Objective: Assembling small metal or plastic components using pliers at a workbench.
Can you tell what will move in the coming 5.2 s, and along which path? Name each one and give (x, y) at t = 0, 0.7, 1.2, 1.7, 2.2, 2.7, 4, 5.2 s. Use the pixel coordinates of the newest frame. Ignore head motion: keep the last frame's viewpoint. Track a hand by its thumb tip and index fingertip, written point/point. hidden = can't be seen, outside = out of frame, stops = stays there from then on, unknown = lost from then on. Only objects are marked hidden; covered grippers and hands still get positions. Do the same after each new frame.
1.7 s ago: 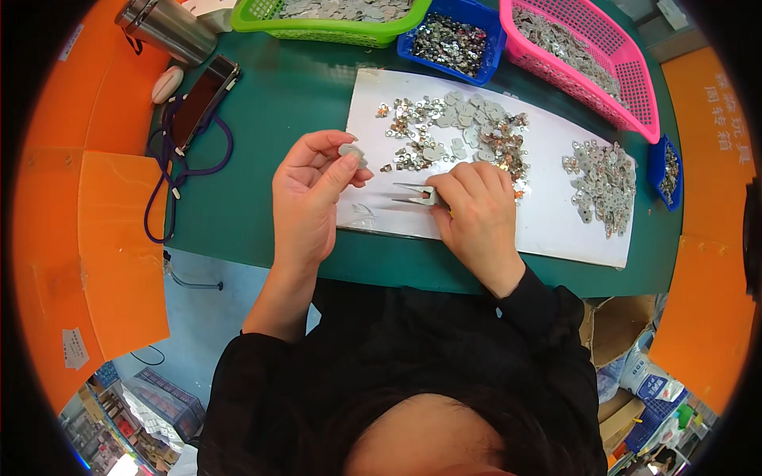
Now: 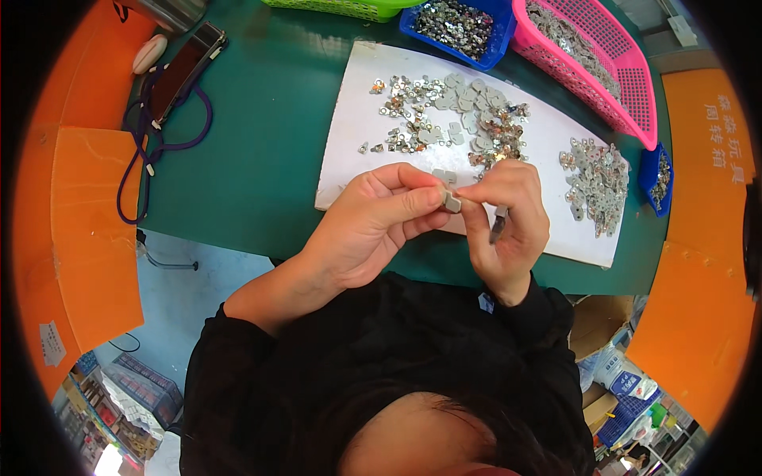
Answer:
yellow-handled needle-nose pliers: (499, 221) (510, 240) (496, 225) (499, 220) (488, 241) (472, 208) (467, 232) (474, 202)
flat gray plastic piece: (450, 201) (457, 213) (449, 198) (435, 214) (427, 207) (426, 212) (421, 210) (433, 196)
small shiny metal contact: hidden hidden (454, 194) (450, 207) (433, 201) (433, 206) hidden hidden
left hand: (423, 188)/(436, 185) (436, 197)/(449, 201) (436, 202)/(432, 189) (430, 216)/(434, 196) (413, 209)/(413, 194) (414, 213)/(412, 200) (416, 209)/(425, 192) (424, 196)/(419, 189)
right hand: (464, 195)/(472, 188) (451, 204)/(469, 200) (450, 205)/(454, 184) (449, 216)/(450, 200) (440, 227)/(446, 196) (463, 214)/(479, 162) (466, 206)/(482, 272) (490, 211)/(522, 205)

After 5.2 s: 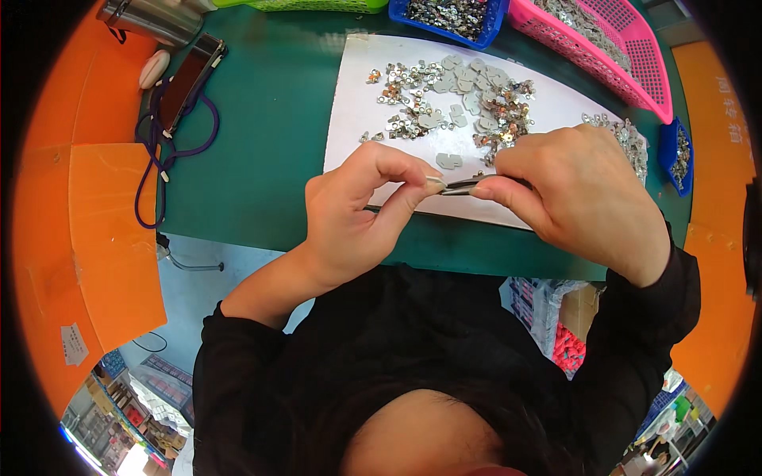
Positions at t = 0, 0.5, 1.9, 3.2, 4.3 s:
yellow-handled needle-nose pliers: (479, 184) (474, 173) (451, 164) (449, 157) (462, 202)
flat gray plastic piece: (435, 181) (426, 171) (403, 144) (405, 140) (372, 154)
left hand: (426, 181)/(419, 174) (415, 173)/(412, 174) (393, 144)/(367, 136) (391, 141)/(368, 133) (360, 166)/(347, 149)
right hand: (495, 192)/(529, 185) (487, 183)/(526, 176) (463, 169)/(481, 176) (470, 157)/(479, 175) (448, 211)/(467, 197)

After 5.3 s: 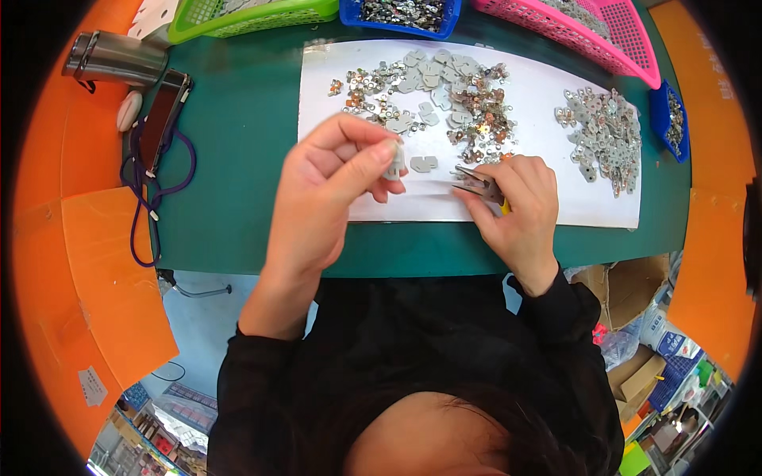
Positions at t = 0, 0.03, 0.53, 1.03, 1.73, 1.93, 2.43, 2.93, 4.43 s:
yellow-handled needle-nose pliers: (488, 188) (488, 187) (482, 176) (470, 161) (496, 143) (514, 138) (520, 144) (517, 125) (519, 140)
flat gray plastic piece: (394, 162) (395, 166) (413, 189) (385, 164) hidden hidden hidden hidden hidden
small shiny metal contact: hidden hidden hidden (427, 153) (445, 145) (451, 143) (465, 137) (467, 126) hidden
left hand: (390, 147)/(394, 142) (387, 153)/(391, 148) (402, 175)/(403, 172) (375, 154)/(374, 150) (426, 172)/(429, 163) (425, 165)/(432, 161) (445, 129)/(441, 126) (450, 117)/(448, 116) (464, 177)/(470, 174)
right hand: (471, 192)/(482, 175) (472, 191)/(482, 174) (480, 177)/(477, 164) (462, 169)/(456, 145) (485, 143)/(482, 123) (495, 135)/(490, 117) (493, 142)/(494, 134) (483, 136)/(480, 133) (495, 158)/(486, 162)

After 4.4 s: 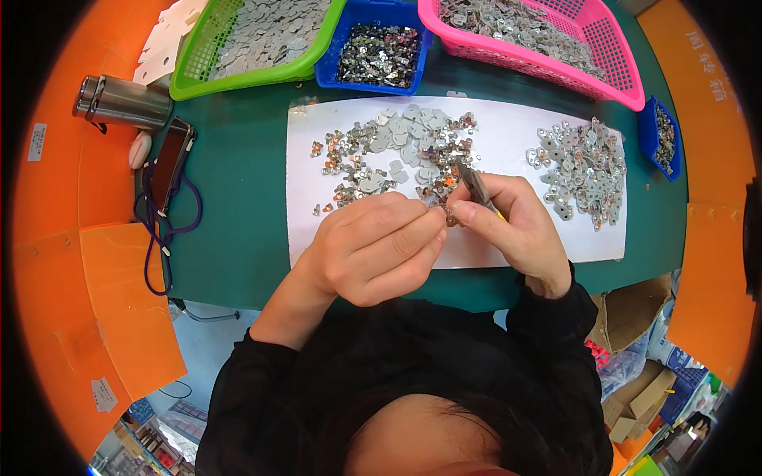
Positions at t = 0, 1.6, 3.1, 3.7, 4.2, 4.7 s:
yellow-handled needle-nose pliers: (479, 193) (451, 209) (448, 241) (481, 190) (470, 242) (476, 188)
left hand: (424, 233)/(426, 233) (444, 206)/(450, 192) (399, 176)/(396, 191) (416, 198)/(418, 197) (414, 190)/(401, 204) (418, 199)/(412, 193)
right hand: (453, 215)/(449, 216) (436, 195)/(437, 180) (460, 214)/(446, 200) (437, 206)/(446, 202) (452, 209)/(440, 189) (436, 204)/(430, 187)

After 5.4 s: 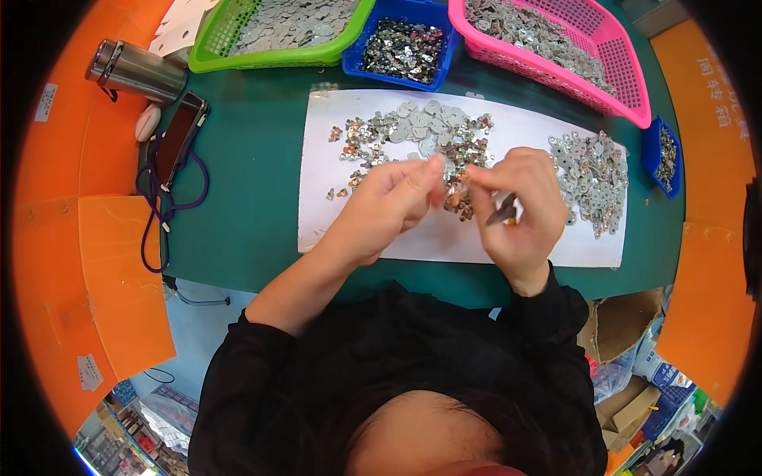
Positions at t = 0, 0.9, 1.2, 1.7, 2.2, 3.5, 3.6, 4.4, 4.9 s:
yellow-handled needle-nose pliers: (507, 209) (502, 207) (504, 195) (502, 205) (515, 208) (485, 182) (499, 167) (507, 159) (533, 175)
flat gray plastic piece: hidden hidden hidden hidden hidden hidden (467, 153) (456, 154) (468, 172)
small shiny metal contact: hidden (463, 187) (469, 181) hidden hidden hidden hidden hidden (488, 169)
left hand: (444, 181)/(435, 210) (451, 190)/(450, 203) (465, 208)/(455, 192) (465, 201)/(457, 184) (435, 173)/(431, 203) (427, 116)/(476, 121) (456, 148)/(478, 133) (450, 151)/(463, 138) (459, 163)/(479, 154)
right hand: (474, 185)/(473, 174) (476, 186)/(478, 174) (475, 186)/(479, 169) (474, 191)/(474, 167) (498, 171)/(500, 164) (469, 174)/(473, 163) (480, 162)/(486, 155) (484, 153)/(493, 148) (496, 167)/(492, 162)

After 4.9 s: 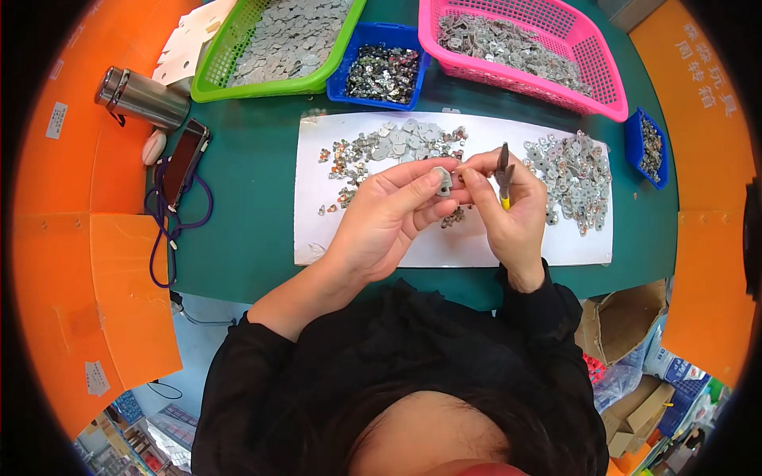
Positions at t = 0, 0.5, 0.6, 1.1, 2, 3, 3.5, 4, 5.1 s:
yellow-handled needle-nose pliers: (504, 177) (473, 197) (476, 200) (466, 196) (470, 186) (471, 191) (468, 218) (460, 253) (416, 240)
flat gray plastic piece: (442, 181) (409, 187) (412, 190) (407, 195) (415, 200) (415, 199) (409, 221) (414, 237) (392, 228)
small shiny metal contact: (461, 176) hidden hidden hidden (425, 179) (423, 191) (415, 213) (417, 232) hidden
left hand: (432, 172)/(452, 164) (409, 192)/(425, 174) (410, 192)/(425, 174) (412, 201)/(416, 179) (404, 194)/(417, 173) (410, 208)/(411, 182) (403, 220)/(403, 205) (389, 229)/(408, 215) (387, 212)/(385, 225)
right hand: (468, 173)/(464, 170) (439, 193)/(434, 192) (440, 197)/(435, 198) (430, 201)/(426, 193) (437, 185)/(442, 177) (428, 198)/(429, 190) (417, 229)/(426, 210) (419, 234)/(427, 219) (421, 250)/(445, 300)

